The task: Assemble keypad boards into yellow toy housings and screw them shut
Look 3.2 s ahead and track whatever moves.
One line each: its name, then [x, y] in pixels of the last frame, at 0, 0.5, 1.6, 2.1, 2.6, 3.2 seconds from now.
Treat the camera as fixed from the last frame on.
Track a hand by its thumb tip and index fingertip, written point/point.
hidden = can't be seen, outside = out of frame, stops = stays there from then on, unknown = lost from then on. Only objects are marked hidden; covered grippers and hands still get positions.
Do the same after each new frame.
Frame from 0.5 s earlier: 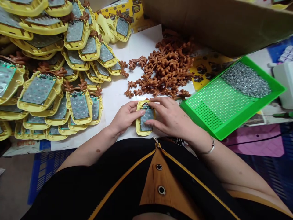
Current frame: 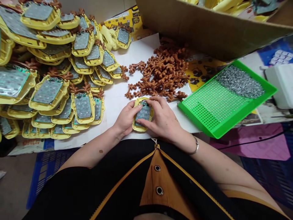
yellow toy housing with keypad board: [143, 114] [143, 114] [143, 114] [169, 121] [173, 119] [173, 119]
electric screwdriver: [289, 130] [289, 130] hidden hidden outside outside
left hand: [145, 105]/[145, 103] [150, 111]/[146, 103] [151, 112]/[146, 104] [182, 123]/[174, 112] [184, 118]/[177, 109] [185, 118]/[176, 110]
right hand: [137, 120]/[143, 103] [138, 119]/[145, 103] [147, 121]/[147, 99] unknown

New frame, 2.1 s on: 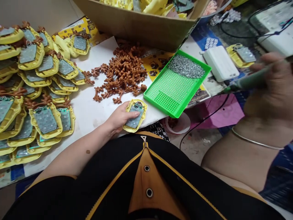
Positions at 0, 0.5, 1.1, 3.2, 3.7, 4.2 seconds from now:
yellow toy housing with keypad board: [135, 116] [139, 113] [139, 113] [138, 113] [139, 113] [137, 110]
electric screwdriver: hidden [234, 59] [224, 64] hidden [233, 56] [225, 87]
left hand: [143, 114]/[138, 107] [146, 110]/[142, 104] [147, 109]/[142, 104] [145, 110]/[142, 105] [146, 110]/[143, 105] [144, 106]/[140, 101]

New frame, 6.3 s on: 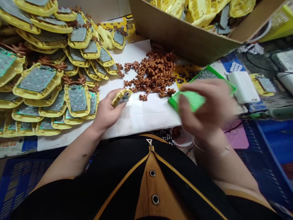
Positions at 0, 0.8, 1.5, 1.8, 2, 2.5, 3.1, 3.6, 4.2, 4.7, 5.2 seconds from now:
yellow toy housing with keypad board: [121, 98] [112, 106] [140, 114] [147, 128] [150, 132] [152, 134] [154, 136] [159, 142] [153, 138] [152, 136] [64, 72]
brown plastic antler piece: hidden [133, 85] [152, 111] [159, 105] [161, 108] [158, 109] [165, 114] [165, 122] [163, 117] [154, 114] [62, 41]
left hand: [127, 106]/[125, 93] [121, 103]/[118, 98] [147, 109]/[139, 102] [156, 124]/[149, 116] [159, 128]/[150, 118] [160, 131]/[151, 120] [161, 135]/[153, 122] [162, 140]/[155, 127] [160, 136]/[152, 124] [158, 134]/[151, 123] [75, 70]/[54, 41]

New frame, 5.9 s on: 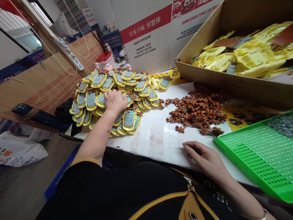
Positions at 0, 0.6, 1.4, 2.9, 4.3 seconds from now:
yellow toy housing with keypad board: [124, 100] [128, 100] [130, 99] [128, 97] [128, 97]
yellow toy housing shell: hidden hidden hidden [256, 41] [154, 128]
left hand: [126, 97]/[121, 95] [132, 105]/[126, 95] [134, 105]/[128, 94] [180, 129]/[183, 125] [154, 106]/[177, 121]
right hand: [184, 146]/[183, 148] [184, 145]/[183, 147] [187, 145]/[185, 148] [246, 60]/[235, 56] [162, 142]/[156, 140]

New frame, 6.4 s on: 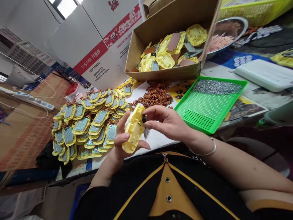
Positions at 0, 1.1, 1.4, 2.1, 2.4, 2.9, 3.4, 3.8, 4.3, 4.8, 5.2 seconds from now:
yellow toy housing shell: [134, 128] [141, 132] [144, 130] [143, 128] [142, 128] [145, 126] [143, 130] [137, 132] [145, 137] [146, 136] [148, 138]
brown-backed keypad circuit board: [146, 131] [156, 143] [156, 142] [156, 138] [156, 137] [154, 132] [155, 134] [152, 132] [147, 118] [156, 117] [153, 117]
small round black speaker: [144, 118] [144, 126] [145, 122] [145, 120] [145, 120] [147, 118] [141, 122] [136, 125] [144, 130] [145, 128] [147, 129]
left hand: [152, 153]/[130, 139] [131, 125]/[143, 117] [134, 124]/[145, 116] [135, 124]/[143, 115] [134, 123]/[143, 114] [139, 123]/[145, 115] [144, 119]/[144, 119] [139, 122]/[138, 122] [151, 130]/[149, 126] [150, 128]/[148, 127] [150, 130]/[151, 129]
right hand: [143, 125]/[143, 116] [146, 128]/[143, 124] [148, 124]/[145, 121] [148, 122]/[146, 118] [147, 121]/[146, 118] [148, 119]/[147, 117] [147, 128]/[145, 115] [152, 137]/[146, 129] [143, 117]/[150, 123] [152, 118]/[157, 121] [149, 118]/[152, 119]

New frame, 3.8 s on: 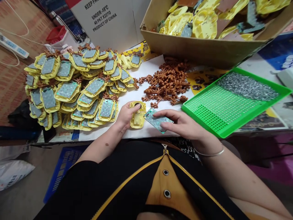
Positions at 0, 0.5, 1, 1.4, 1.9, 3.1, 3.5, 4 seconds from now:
yellow toy housing shell: [137, 115] [145, 123] [146, 121] [148, 124] [149, 124] [151, 125] [150, 123] [152, 125]
brown-backed keypad circuit board: [158, 120] [157, 102] [165, 104] [163, 102] [163, 104] [170, 106] [172, 107] [168, 107]
small round black speaker: [138, 106] [146, 115] [147, 113] [150, 115] [151, 115] [155, 117] [154, 115] [157, 117]
left hand: [143, 104]/[141, 103] [156, 117]/[151, 111] [155, 114]/[151, 112] [155, 117]/[154, 115] [154, 119]/[154, 115] [156, 121]/[156, 115] stops
right hand: [158, 127]/[151, 115] [153, 100]/[157, 108] [161, 103]/[165, 108] [158, 102]/[160, 104] [159, 104]/[160, 102] [166, 105]/[168, 107] [169, 106]/[170, 108] [166, 107]/[166, 103]

